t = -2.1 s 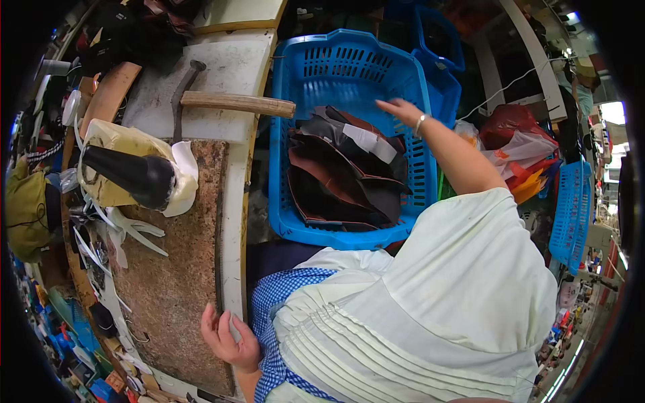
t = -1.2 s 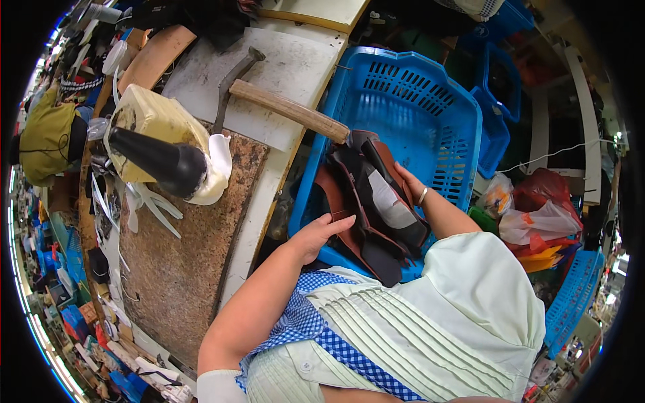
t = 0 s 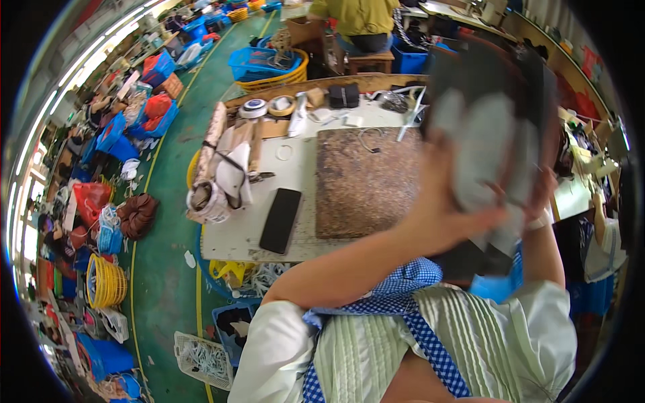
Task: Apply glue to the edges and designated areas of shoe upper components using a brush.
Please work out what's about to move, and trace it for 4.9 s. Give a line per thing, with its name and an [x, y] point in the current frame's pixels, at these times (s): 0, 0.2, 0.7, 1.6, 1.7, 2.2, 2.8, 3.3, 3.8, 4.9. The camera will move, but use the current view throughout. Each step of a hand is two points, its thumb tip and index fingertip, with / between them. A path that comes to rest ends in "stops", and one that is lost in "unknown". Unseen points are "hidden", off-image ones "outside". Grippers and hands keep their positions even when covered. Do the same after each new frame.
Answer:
stack of grey and brown shoe uppers: [489, 156] [300, 126] [262, 164] [251, 178] [261, 160] [256, 166] stops
left hand: [495, 231]/[470, 136] [293, 133]/[271, 109] [261, 164]/[247, 160] [283, 189]/[274, 167] [295, 175]/[274, 146] [365, 157]/[380, 161] [270, 134]/[287, 127] [396, 173]/[399, 162] [376, 172]/[374, 162] [421, 154]/[406, 116]
right hand: [546, 164]/[517, 146] [355, 94]/[339, 108] [341, 168]/[342, 144] [384, 145]/[380, 112] [412, 138]/[406, 108] [424, 189]/[423, 169] [400, 214]/[396, 181] [420, 182]/[409, 155] [414, 174]/[431, 164] [404, 137]/[396, 114]

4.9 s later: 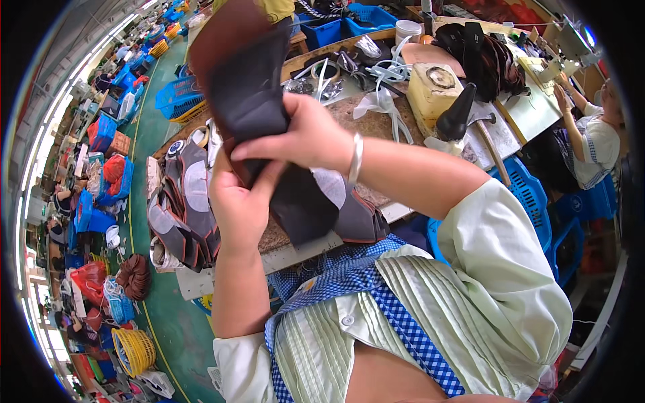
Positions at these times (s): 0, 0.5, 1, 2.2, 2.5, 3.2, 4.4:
black cone-shaped cap: [456, 114] [456, 114] [459, 117] [453, 62] stops
black-handled glue brush: hidden hidden hidden [462, 120] [479, 133] [321, 124] [351, 219]
grey shoe upper with pale patch: hidden [311, 145] [312, 183] [308, 185] [316, 184] [318, 191] [314, 184]
left hand: [283, 164]/[254, 133] [268, 146]/[255, 123] [298, 178]/[294, 170] [291, 183]/[286, 172] [302, 182]/[294, 168] [307, 185]/[300, 174] [297, 177]/[301, 177]
right hand: [246, 164]/[249, 134] [328, 169]/[317, 129] [462, 108]/[471, 85] [462, 121]/[461, 109] [477, 134]/[483, 139] [309, 127]/[323, 134] [349, 230]/[350, 217]

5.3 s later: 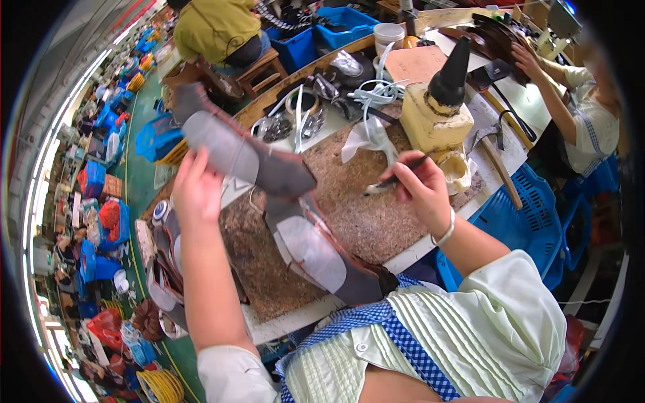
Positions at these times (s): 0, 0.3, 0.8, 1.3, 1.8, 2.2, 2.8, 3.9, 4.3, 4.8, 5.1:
black-handled glue brush: [396, 176] [477, 166] [450, 178] [312, 192] [384, 255] [318, 186] [365, 242] [493, 153] [303, 198] [379, 258] [380, 267]
grey shoe upper with pale patch: [227, 147] [289, 105] stops
grey shoe upper with pale patch: [314, 252] [314, 252] [314, 255] [316, 260] [310, 254] [312, 255] [308, 264] [276, 116] stops
grey shoe upper with pale patch: hidden hidden hidden hidden hidden hidden [310, 237] [310, 237] [314, 254] [307, 254] [306, 255]
left hand: [198, 151]/[201, 138] [263, 114]/[258, 124] [306, 258]/[296, 239] [306, 256]/[299, 238] [303, 251]/[284, 233] [302, 253]/[287, 238] [310, 280]/[302, 254] [283, 220]/[271, 200] [311, 255]/[293, 241] [303, 252]/[287, 237] [302, 251]/[292, 240]
right hand: [399, 166]/[399, 164] [476, 162]/[474, 160] [445, 167]/[447, 173] [301, 195]/[314, 199] [377, 267]/[380, 260] [315, 185]/[315, 187] [351, 253]/[344, 242] [484, 149]/[489, 152] [299, 202]/[309, 195] [373, 270]/[379, 260] [376, 284]/[379, 269]

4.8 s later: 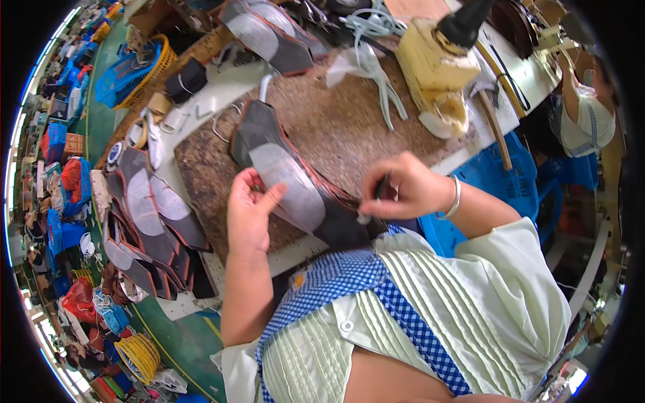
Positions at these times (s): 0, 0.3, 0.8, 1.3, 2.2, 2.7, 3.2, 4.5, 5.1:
black-handled glue brush: [375, 196] [375, 208] [363, 198] [340, 193] [472, 129] [273, 123] [368, 206] [476, 125] [491, 115]
grey shoe upper with pale patch: [289, 186] [288, 189] [287, 196] [170, 188] [242, 42] stops
grey shoe upper with pale patch: hidden hidden hidden [284, 194] [284, 194] [289, 197] [284, 191] [203, 66] [223, 55]
left hand: [284, 185]/[264, 167] [282, 184]/[270, 171] [277, 190]/[270, 172] [135, 195]/[138, 158] [237, 177]/[227, 167] [270, 192]/[266, 184] [267, 189]/[262, 182] [181, 65]/[182, 59] [238, 161]/[229, 153]
right hand: [368, 210]/[374, 200] [369, 228]/[373, 210] [350, 213]/[356, 202] [345, 184]/[325, 178] [471, 105]/[471, 115] [262, 128]/[281, 127] [363, 220]/[369, 206] [462, 117]/[467, 121] [484, 100]/[484, 110]

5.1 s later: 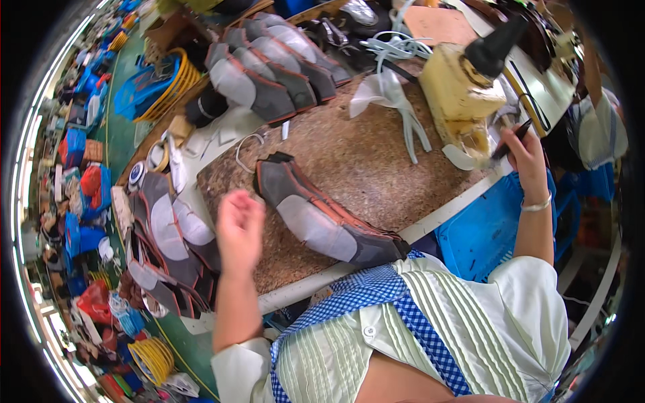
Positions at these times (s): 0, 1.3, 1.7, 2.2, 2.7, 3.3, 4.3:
black-handled glue brush: [509, 143] [385, 208] [279, 143] [350, 218] [493, 148] [473, 163] [412, 237]
grey shoe upper with pale patch: [317, 229] [316, 230] [317, 234] [226, 275] [214, 101] stops
left hand: [257, 198]/[248, 189] [301, 225]/[287, 211] [303, 230]/[292, 215] [233, 279]/[216, 238] [195, 94]/[195, 90] [302, 234]/[281, 221] [315, 230]/[297, 212]
right hand: [503, 128]/[503, 138] [375, 224]/[380, 216] [273, 153]/[283, 144] [362, 218]/[343, 214] [492, 142]/[496, 144] [469, 147]/[470, 154] [403, 249]/[408, 238]

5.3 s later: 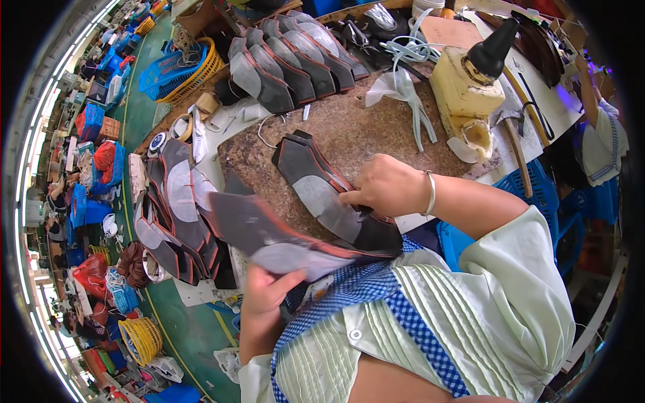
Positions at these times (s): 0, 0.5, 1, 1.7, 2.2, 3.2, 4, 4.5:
black-handled glue brush: [361, 208] [441, 173] [480, 135] [310, 129] [381, 198] [348, 202] [508, 126] [506, 150]
grey shoe upper with pale patch: [292, 254] [218, 89] [233, 84] stops
grey shoe upper with pale patch: [329, 206] [329, 206] [329, 206] [331, 206] [332, 203] [309, 238] [211, 97] [223, 89]
left hand: [297, 267]/[282, 229] [199, 86]/[198, 79] [211, 110]/[214, 111] [326, 209]/[312, 200] [321, 202]/[309, 194] [317, 248]/[300, 213] [186, 103]/[194, 100] [323, 200]/[309, 200]
right hand: [367, 203]/[346, 198] [424, 172]/[441, 171] [475, 137]/[482, 134] [305, 141]/[315, 134] [381, 216]/[385, 206] [363, 195]/[347, 192] [510, 118]/[512, 123] [499, 130]/[502, 138]

